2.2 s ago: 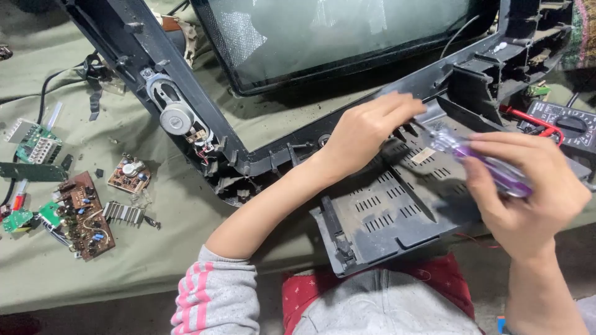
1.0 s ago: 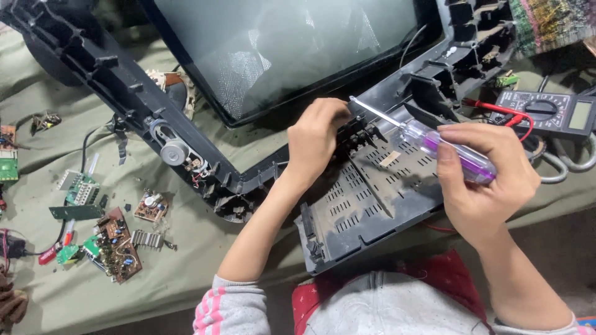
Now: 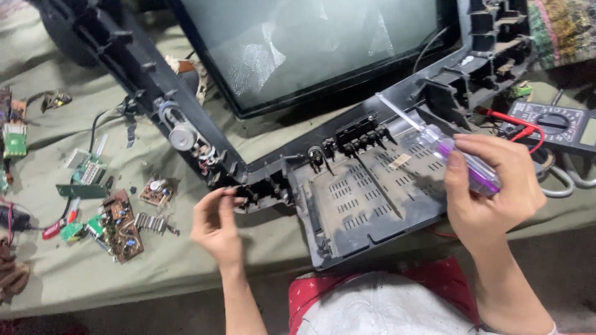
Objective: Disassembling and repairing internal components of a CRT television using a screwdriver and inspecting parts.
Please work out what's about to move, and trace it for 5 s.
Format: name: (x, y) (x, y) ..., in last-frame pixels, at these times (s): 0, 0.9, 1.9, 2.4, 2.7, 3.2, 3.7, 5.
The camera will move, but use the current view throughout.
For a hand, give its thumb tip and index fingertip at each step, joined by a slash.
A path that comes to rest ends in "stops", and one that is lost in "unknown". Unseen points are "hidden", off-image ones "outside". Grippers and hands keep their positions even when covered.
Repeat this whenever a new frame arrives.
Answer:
purple-handled screwdriver: (436, 141) (409, 152) (385, 154) (386, 161) (398, 160) (388, 159) (388, 159) (374, 152)
black plastic TV front casing: (349, 116) (349, 116) (352, 120) (350, 117) (348, 119) (340, 118) (334, 116) (329, 116)
small black screw: (233, 194) (209, 201) stops
left hand: (227, 196)/(222, 190) (193, 215)/(196, 204) (347, 195)/(355, 188) (334, 183)/(344, 184) (335, 189)/(341, 185) (330, 190)/(340, 189) (330, 190)/(341, 191) (347, 160)/(354, 135)
right hand: (453, 149)/(462, 143) (431, 151)/(436, 148) (394, 169)/(400, 158) (399, 181)/(385, 147) (411, 169)/(396, 151) (396, 169)/(390, 151) (391, 166)/(390, 152) (395, 155)/(391, 155)

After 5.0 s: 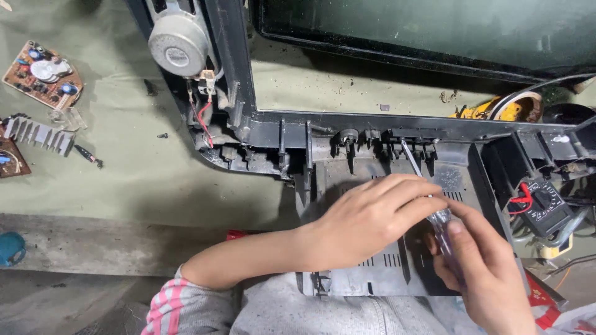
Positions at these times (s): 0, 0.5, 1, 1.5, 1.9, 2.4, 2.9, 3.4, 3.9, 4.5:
purple-handled screwdriver: (436, 212) (423, 213) (427, 220) (430, 217) (433, 218) (431, 218) (421, 216) (444, 222) (450, 230) (449, 231)
black plastic TV front casing: (408, 126) (408, 126) (411, 126) (423, 124) (437, 128) (427, 127) (426, 129) (439, 130) (447, 129) (445, 128)
left hand: (404, 209)/(439, 201) (399, 210)/(428, 204) (426, 197)/(445, 203) (416, 198)/(445, 203) (426, 207)/(445, 207) (432, 200)/(450, 202) (434, 203)/(452, 198) (447, 210)/(452, 200) (450, 260)/(489, 255) (441, 254)/(477, 253)
right hand: (452, 225)/(435, 201) (421, 228)/(435, 199) (430, 237)/(456, 212) (407, 283)/(400, 266) (376, 298)/(391, 279) (424, 288)/(478, 257) (419, 277)/(425, 308) (417, 294)/(450, 285) (422, 297)/(452, 282) (445, 302)/(429, 276)

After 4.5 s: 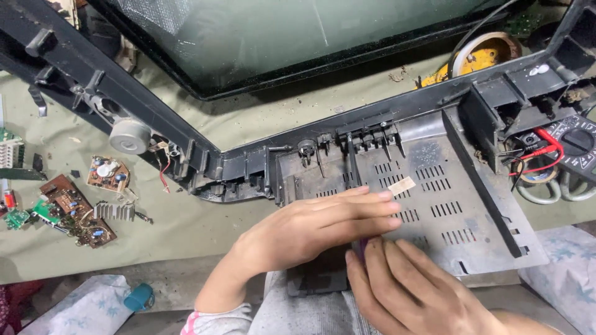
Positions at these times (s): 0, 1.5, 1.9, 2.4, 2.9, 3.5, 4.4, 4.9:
purple-handled screwdriver: (362, 210) (370, 203) (381, 213) (379, 215) (375, 212) (380, 210) (375, 206) (370, 207)
left hand: (355, 234)/(392, 225) (367, 234)/(401, 213) (391, 234)/(417, 212) (385, 239)/(406, 228) (383, 229)/(392, 225) (385, 228)/(417, 218) (370, 219)/(384, 221) (365, 227)/(387, 220)
right hand: (369, 278)/(353, 256) (380, 272)/(357, 250) (363, 264)/(385, 244) (369, 265)/(403, 260) (382, 274)/(388, 259) (402, 267)/(397, 253) (386, 279)/(395, 255) (395, 290)/(360, 272)

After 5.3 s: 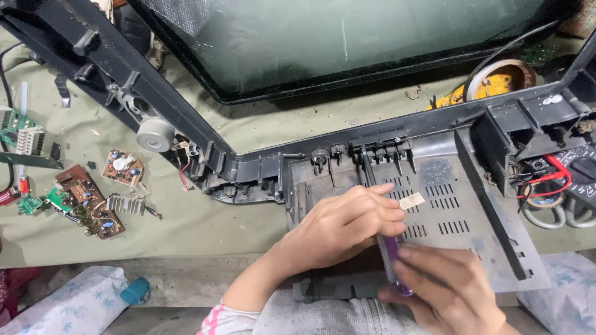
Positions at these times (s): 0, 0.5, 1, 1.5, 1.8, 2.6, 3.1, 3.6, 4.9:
left hand: (386, 231)/(396, 225) (377, 238)/(399, 235) (371, 235)/(407, 231) (386, 240)/(411, 235) (377, 225)/(392, 234) (387, 239)/(412, 236) (376, 237)/(408, 234) (384, 251)/(399, 227) (375, 234)/(375, 224)
right hand: (377, 288)/(400, 265) outside/(364, 281) (385, 283)/(389, 267) (378, 287)/(412, 261) (382, 285)/(381, 272) (371, 285)/(408, 265) (390, 289)/(393, 259) (381, 288)/(377, 275) (363, 300)/(356, 275)

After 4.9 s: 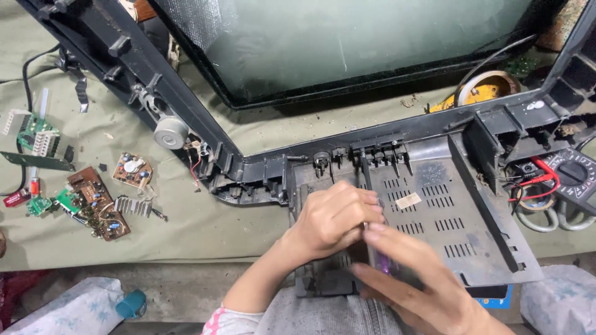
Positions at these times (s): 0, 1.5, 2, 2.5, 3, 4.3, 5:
left hand: (373, 223)/(374, 217) (372, 214)/(387, 206) (372, 223)/(398, 215) (375, 220)/(387, 211) (375, 222)/(395, 218) (372, 218)/(386, 218) (380, 220)/(404, 211)
right hand: (364, 289)/(356, 262) (397, 282)/(382, 265) (383, 283)/(367, 268) (368, 284)/(378, 258) (361, 283)/(372, 262) (364, 281)/(390, 261) (385, 301)/(357, 281)

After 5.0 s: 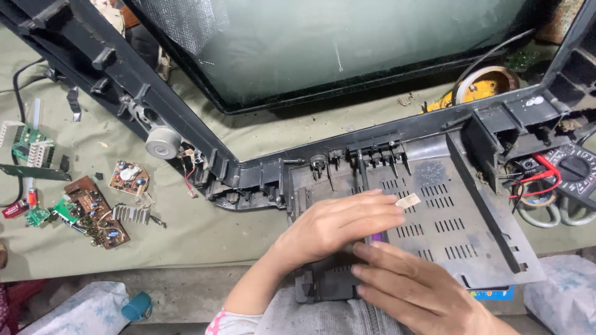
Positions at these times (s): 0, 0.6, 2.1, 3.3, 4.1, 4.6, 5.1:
purple-handled screwdriver: (373, 220) (368, 221) (377, 222) (387, 223) (423, 235) (441, 241) (424, 228)
left hand: (379, 226)/(402, 217) (366, 229)/(379, 213) (368, 226)/(392, 220) (389, 227)/(404, 214) (401, 256)/(415, 227) (418, 246)/(411, 228) (398, 241)/(396, 226)
right hand: (385, 309)/(357, 289) (368, 287)/(364, 274) (369, 287)/(398, 263) (364, 278)/(407, 261) (419, 301)/(418, 270) (475, 290)/(447, 292) (455, 303)/(438, 271)

